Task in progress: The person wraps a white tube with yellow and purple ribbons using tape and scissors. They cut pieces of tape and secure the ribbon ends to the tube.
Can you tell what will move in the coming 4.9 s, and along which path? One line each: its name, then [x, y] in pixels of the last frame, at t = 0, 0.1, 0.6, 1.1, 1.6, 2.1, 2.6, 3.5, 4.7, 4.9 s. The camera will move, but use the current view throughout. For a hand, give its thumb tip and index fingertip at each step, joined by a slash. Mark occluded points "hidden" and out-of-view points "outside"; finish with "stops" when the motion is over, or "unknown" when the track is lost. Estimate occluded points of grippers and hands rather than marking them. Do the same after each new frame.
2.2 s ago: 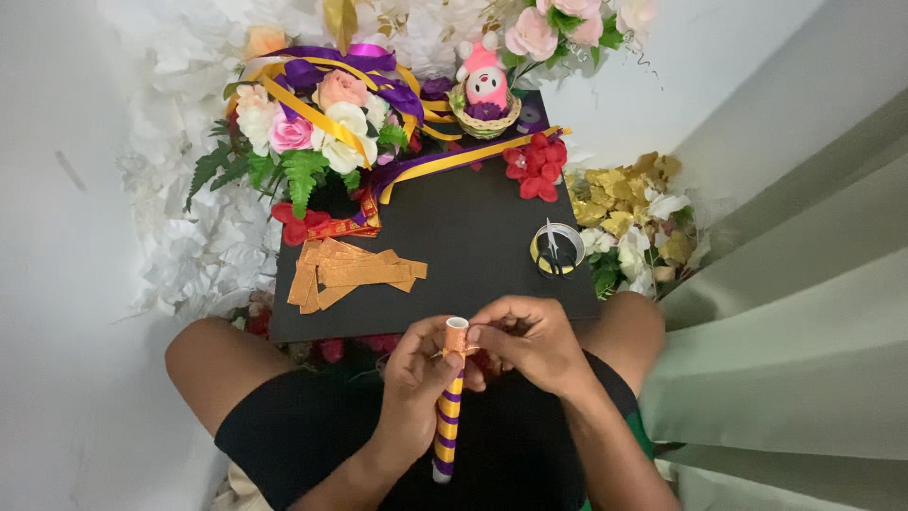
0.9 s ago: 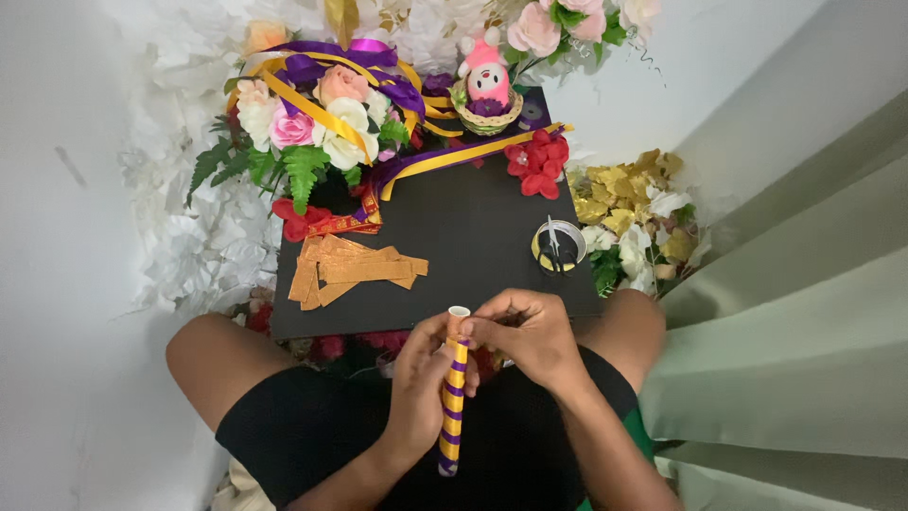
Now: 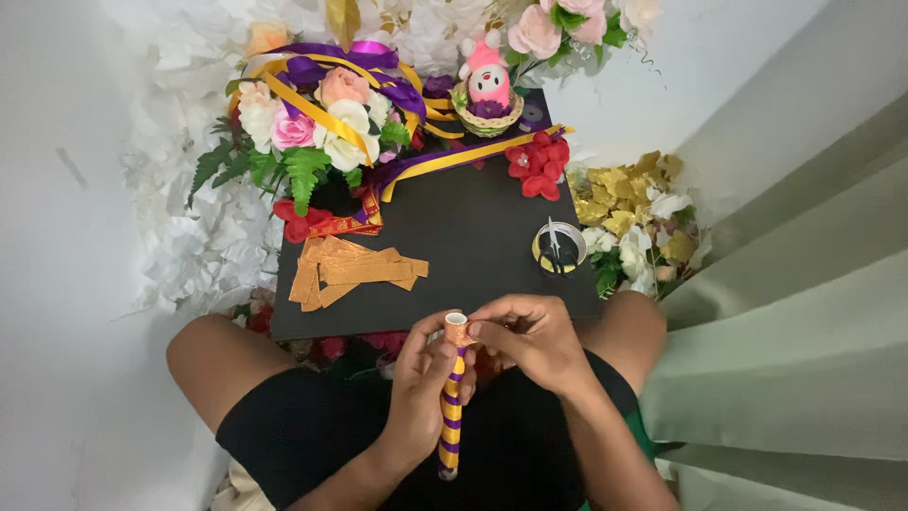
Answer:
tube wrapped in yellow and purple ribbon: [451, 396] [451, 397] [455, 394] [456, 398] [454, 400] [413, 352] [411, 362] [446, 382] [458, 392] [461, 392]
left hand: [448, 346]/[459, 323] [447, 347]/[461, 324] [448, 338]/[480, 331] [465, 338]/[492, 327] [462, 346]/[474, 355] [388, 281]/[419, 275] [396, 293]/[420, 285] [449, 313]/[473, 303] [480, 339]/[490, 343] [480, 341]/[496, 339]
right hand: [470, 326]/[468, 328] [468, 327]/[468, 328] [465, 327]/[481, 321] [461, 337]/[458, 303] [458, 346]/[457, 330] [508, 337]/[503, 314] [507, 330]/[506, 320] [504, 318]/[503, 309] [485, 330]/[509, 301] [488, 328]/[509, 302]

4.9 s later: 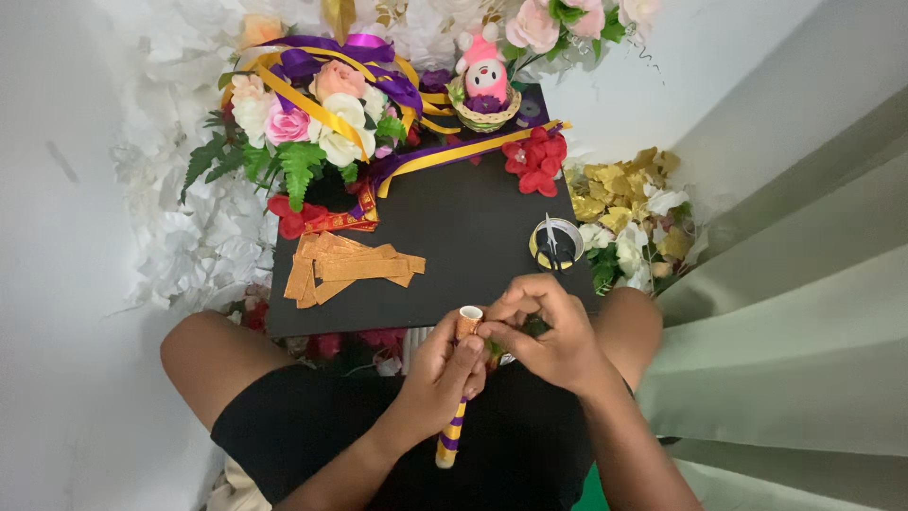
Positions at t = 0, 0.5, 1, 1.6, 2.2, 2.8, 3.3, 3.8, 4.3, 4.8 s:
left hand: [478, 339]/[494, 336] [481, 338]/[491, 344] [472, 333]/[490, 343] [476, 337]/[492, 337] [477, 338]/[495, 329] [471, 331]/[494, 329] [464, 326]/[486, 335] stops
right hand: [486, 326]/[508, 300] [482, 325]/[477, 301] [483, 328]/[482, 304] [483, 330]/[487, 307] [479, 325]/[481, 311] [480, 319]/[475, 306] [470, 319]/[472, 304] [469, 316]/[460, 296] [477, 329]/[472, 314] [482, 332]/[467, 315]

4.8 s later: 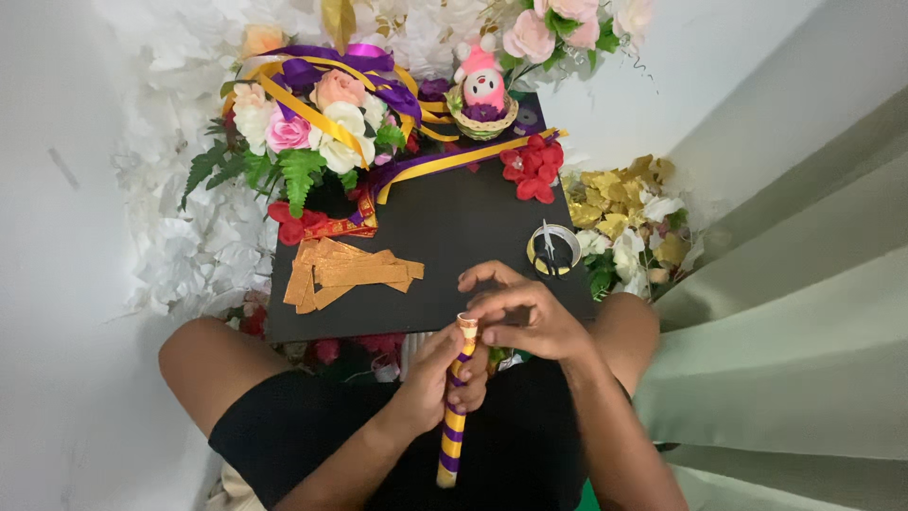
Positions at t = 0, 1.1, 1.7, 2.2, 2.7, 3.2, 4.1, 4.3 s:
tube wrapped in yellow and purple ribbon: [457, 402] [429, 374] [456, 273] [464, 229] stops
yellow tape roll: [552, 250] [552, 250] [552, 250] [552, 250] [552, 250] [553, 249] [434, 299] [434, 298]
black-handled scissors: [549, 251] [549, 251] [549, 251] [549, 251] [549, 251] [554, 250] [536, 261] [526, 268]
left hand: [460, 329]/[491, 337] [404, 294]/[434, 289] [383, 263]/[395, 229] [390, 260]/[419, 263] [392, 260]/[423, 268] [396, 258]/[426, 269] [460, 337]/[423, 252] [459, 335]/[425, 255]
right hand: [481, 336]/[465, 319] [445, 392]/[448, 355] [457, 298]/[451, 285] [462, 242]/[466, 244] [517, 267]/[530, 237] [539, 273]/[541, 260] [543, 270]/[533, 252] [532, 277]/[528, 264]

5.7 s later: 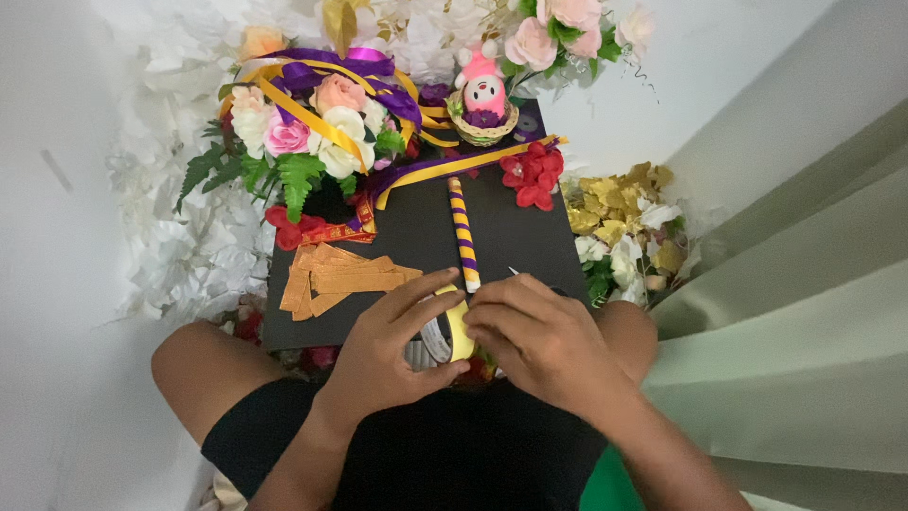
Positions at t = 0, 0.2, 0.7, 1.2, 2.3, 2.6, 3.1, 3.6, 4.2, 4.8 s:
yellow tape roll: [447, 326] [448, 327] [450, 336] [453, 338] [459, 337] [464, 351] [467, 352] [468, 352] [467, 347] [460, 343]
black-handled scissors: [519, 277] [519, 277] [519, 277] [519, 277] hidden hidden hidden hidden hidden [542, 290]
left hand: [470, 360]/[463, 297] [470, 360]/[464, 290] [483, 381]/[474, 296] [480, 380]/[467, 289] [485, 375]/[467, 290] [480, 405]/[455, 270] [481, 400]/[453, 286] [484, 401]/[462, 317] [480, 382]/[476, 313] [473, 388]/[461, 308]
right hand: [470, 326]/[470, 320] [473, 319]/[471, 317] [483, 317]/[494, 336] [478, 329]/[468, 321] [478, 320]/[472, 318] [475, 316]/[482, 314] [478, 306]/[479, 307] [472, 300]/[475, 306] [472, 284]/[480, 298] [547, 314]/[552, 286]

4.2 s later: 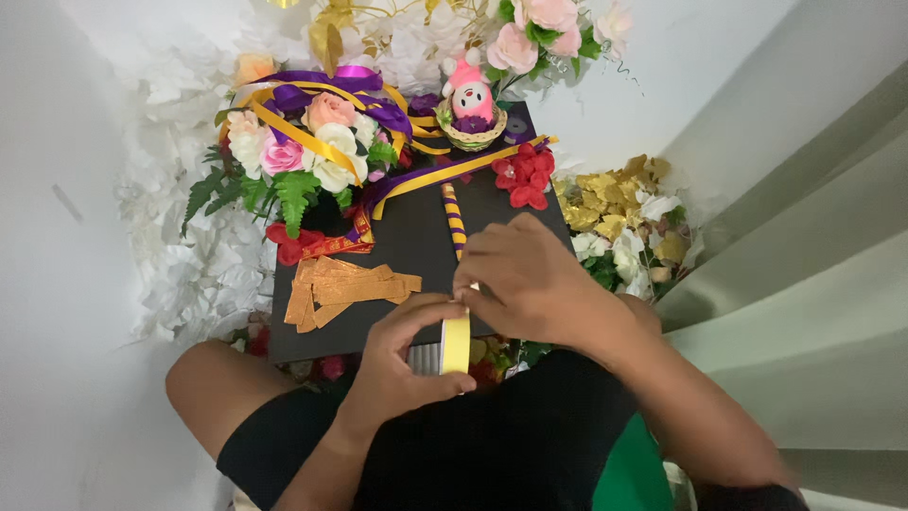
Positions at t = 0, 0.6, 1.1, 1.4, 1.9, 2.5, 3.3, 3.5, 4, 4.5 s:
yellow tape roll: [455, 345] [450, 342] [448, 349] [453, 359] [463, 377] [460, 380] [483, 306] [535, 234] [532, 247] [532, 247]
black-handled scissors: hidden [539, 288] [552, 304] [542, 343] [536, 353] [536, 348] [549, 303] [550, 248] [537, 273] [495, 305]
small piece of yellow tape: hidden hidden hidden hidden hidden hidden [439, 282] [421, 297] [446, 320] [461, 317]
left hand: [474, 380]/[467, 313] [468, 387]/[453, 310] [467, 394]/[463, 313] [473, 408]/[470, 323] [489, 426]/[488, 334] [487, 428]/[489, 337] [467, 372]/[421, 275] [417, 302]/[408, 272] [442, 318]/[432, 279] [457, 322]/[455, 275]
right hand: [460, 285]/[470, 298] [547, 311]/[549, 283] [563, 335]/[540, 310] [555, 385]/[535, 335] [544, 371]/[515, 349] [554, 355]/[508, 341] [512, 326]/[532, 297] [545, 252]/[553, 233] [531, 261]/[533, 242] [464, 322]/[476, 295]

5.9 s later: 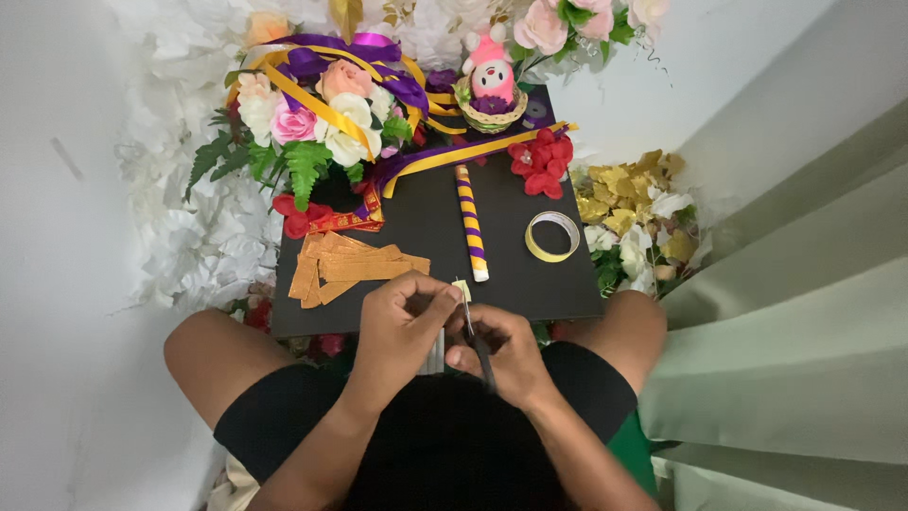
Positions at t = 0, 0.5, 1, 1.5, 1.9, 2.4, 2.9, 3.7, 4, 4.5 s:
black-handled scissors: [474, 338] [472, 337] [471, 339] [503, 338] [523, 362] [569, 242] [549, 233] stops
small piece of yellow tape: [461, 290] [461, 293] [457, 292] [435, 257] [482, 324] [445, 256] [443, 253] [430, 255] [429, 254] [447, 291]
small piece of yellow tape: hidden hidden hidden [469, 314] [479, 347] [455, 286] [458, 271] [499, 305] [506, 323] [507, 317]
left hand: [462, 290]/[464, 298] [460, 291]/[463, 301] [455, 290]/[456, 299] [441, 297]/[430, 258] [468, 339]/[479, 331] [448, 291]/[444, 261] [441, 291]/[441, 258] [435, 287]/[430, 260] [433, 287]/[428, 260] [451, 294]/[445, 295]
right hand: [437, 352]/[446, 331] [434, 353]/[445, 332] [436, 356]/[447, 329] [482, 366]/[483, 325] [501, 392]/[525, 367] [567, 268]/[567, 241] [546, 222]/[553, 225] [502, 296]/[497, 304] [509, 317]/[513, 317] [494, 288]/[489, 276]

